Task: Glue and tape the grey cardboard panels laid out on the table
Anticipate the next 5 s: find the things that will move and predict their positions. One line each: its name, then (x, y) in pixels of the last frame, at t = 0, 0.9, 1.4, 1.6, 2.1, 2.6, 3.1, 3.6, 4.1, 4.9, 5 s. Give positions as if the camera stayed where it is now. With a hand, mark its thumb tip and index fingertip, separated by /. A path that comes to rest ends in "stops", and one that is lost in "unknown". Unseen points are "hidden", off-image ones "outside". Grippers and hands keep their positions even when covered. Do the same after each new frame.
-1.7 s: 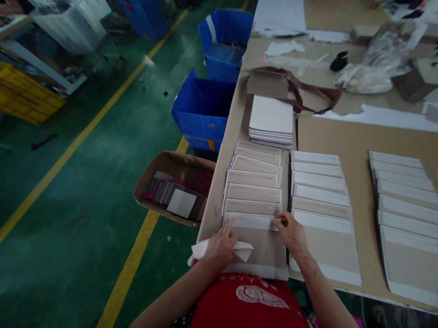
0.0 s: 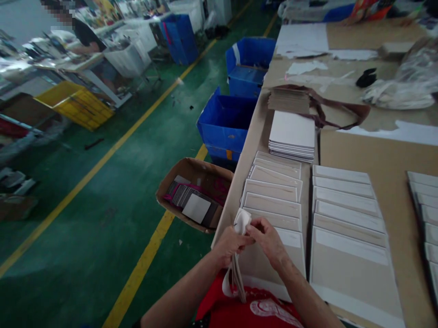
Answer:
bundle of white strips: (236, 246) (241, 241) (246, 241) (244, 241) (239, 237) (240, 237) (246, 240) (228, 231) (244, 224) stops
white tape strip: hidden hidden hidden hidden hidden hidden (261, 221) (280, 214) (272, 209) stops
left hand: (258, 238)/(250, 237) (259, 225)/(254, 222) (261, 244)/(258, 234) (260, 244)/(257, 236) (253, 219)/(245, 228) (252, 218)/(244, 226) (245, 219)/(249, 221) (228, 205)/(226, 216) (252, 219)/(256, 218) (252, 219)/(255, 215) (252, 219)/(255, 215)
right hand: (248, 226)/(251, 228) (258, 220)/(257, 220) (283, 204)/(284, 207) (286, 203)/(286, 211) (260, 219)/(256, 221) (256, 222)/(264, 233) (255, 218)/(249, 222) (273, 212)/(273, 214) (257, 203)/(262, 209) (256, 203)/(260, 206) (256, 202)/(260, 205)

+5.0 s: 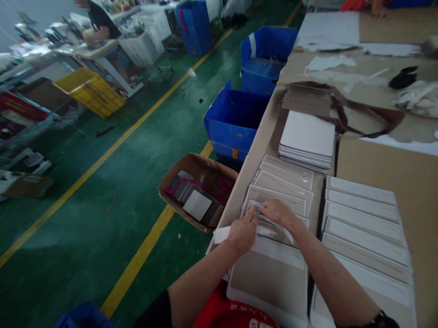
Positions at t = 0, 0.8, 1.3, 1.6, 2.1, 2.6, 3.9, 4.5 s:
bundle of white strips: (241, 233) (241, 230) (242, 230) (242, 228) (236, 233) (237, 233) (240, 226) (243, 223)
left hand: (252, 231)/(256, 226) (251, 229)/(254, 226) (251, 229)/(254, 227) (248, 229)/(253, 226) (245, 223)/(244, 225) (245, 221)/(244, 216) (252, 213)/(250, 212) (251, 213)/(251, 212)
right hand: (258, 212)/(263, 215) (302, 221)/(302, 222) (301, 220)/(305, 220) (329, 223)/(332, 219) (284, 224)/(280, 226) (258, 206)/(250, 204) (290, 227)/(288, 228) (295, 236)/(293, 238)

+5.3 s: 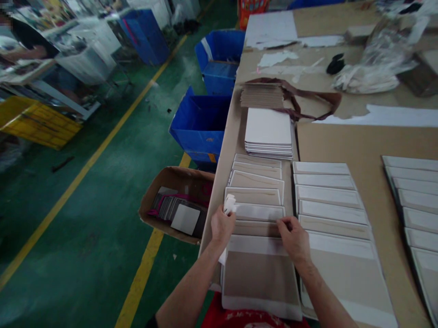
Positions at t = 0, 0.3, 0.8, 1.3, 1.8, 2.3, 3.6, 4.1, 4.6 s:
bundle of white strips: (227, 226) (227, 225) (224, 225) (224, 224) (220, 225) (216, 242) (222, 296) (242, 294) (222, 265)
white tape strip: hidden hidden hidden hidden hidden hidden (240, 286) (301, 273) (250, 244)
left hand: (230, 214)/(228, 211) (230, 213)/(228, 211) (230, 213)/(228, 210) (231, 213)/(227, 209) (228, 211)/(221, 207) (227, 228)/(227, 230) (239, 291)/(241, 280) (253, 297)/(251, 295) (235, 256)/(238, 254)
right hand: (278, 221)/(280, 225) (291, 217)/(292, 215) (280, 212)/(283, 214) (279, 211)/(284, 215) (267, 212)/(270, 214) (246, 223)/(246, 227) (248, 265)/(248, 256) (291, 238)/(294, 243) (235, 231)/(238, 234)

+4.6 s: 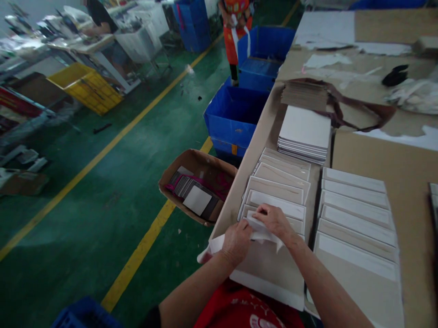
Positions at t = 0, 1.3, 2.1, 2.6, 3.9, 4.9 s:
bundle of white strips: (236, 240) (236, 238) (236, 235) (235, 233) (225, 255) (219, 243)
white tape strip: (265, 230) (263, 224) (272, 218) (272, 217) (277, 221) (277, 221)
left hand: (250, 235)/(252, 235) (248, 235)/(251, 231) (244, 235)/(249, 233) (242, 234)/(247, 232) (233, 258)/(239, 256) (231, 218)/(233, 223)
right hand: (254, 214)/(256, 217) (252, 210)/(254, 214) (292, 222)/(294, 222) (292, 222)/(296, 222) (301, 265)/(301, 262) unknown

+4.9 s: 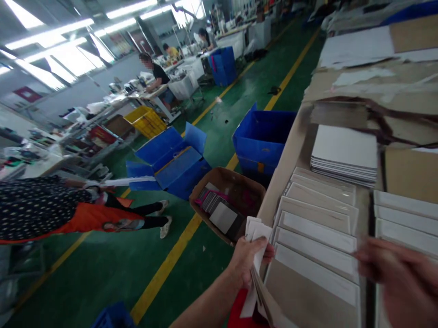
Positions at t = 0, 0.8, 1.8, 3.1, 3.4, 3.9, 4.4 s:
bundle of white strips: (255, 262) (277, 272) (272, 262) (277, 222) stops
white tape strip: hidden (288, 259) (279, 263) (304, 207) stops
left hand: (268, 238)/(269, 244) (297, 250)/(290, 247) (290, 246)/(288, 241) (289, 215)/(291, 218) (287, 215)/(290, 218) stops

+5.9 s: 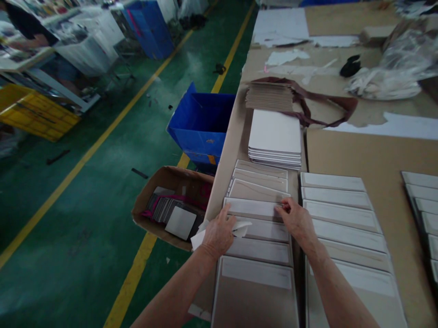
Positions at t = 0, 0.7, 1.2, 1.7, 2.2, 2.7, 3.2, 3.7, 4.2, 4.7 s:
bundle of white strips: (220, 233) (218, 231) (223, 250) (231, 254) (235, 248) (239, 245) (228, 211) stops
white tape strip: (255, 210) (252, 210) (255, 219) stops
white tape strip: hidden hidden hidden (237, 241) (243, 224) (261, 219) (260, 198) (247, 195) (246, 196) (257, 193)
left hand: (228, 229)/(233, 225) (225, 229)/(232, 222) (239, 231)/(236, 228) (251, 233)/(250, 232) (247, 222)/(243, 217) (258, 232)/(251, 225) (237, 206)/(242, 203) stops
right hand: (279, 207)/(280, 204) (264, 209)/(261, 207) (240, 218)/(240, 226) (240, 220)/(247, 229) (248, 216)/(248, 217) (275, 198)/(274, 199) (248, 184)/(249, 188) (242, 185)/(243, 185) (242, 185)/(243, 185) (265, 193)/(264, 190)

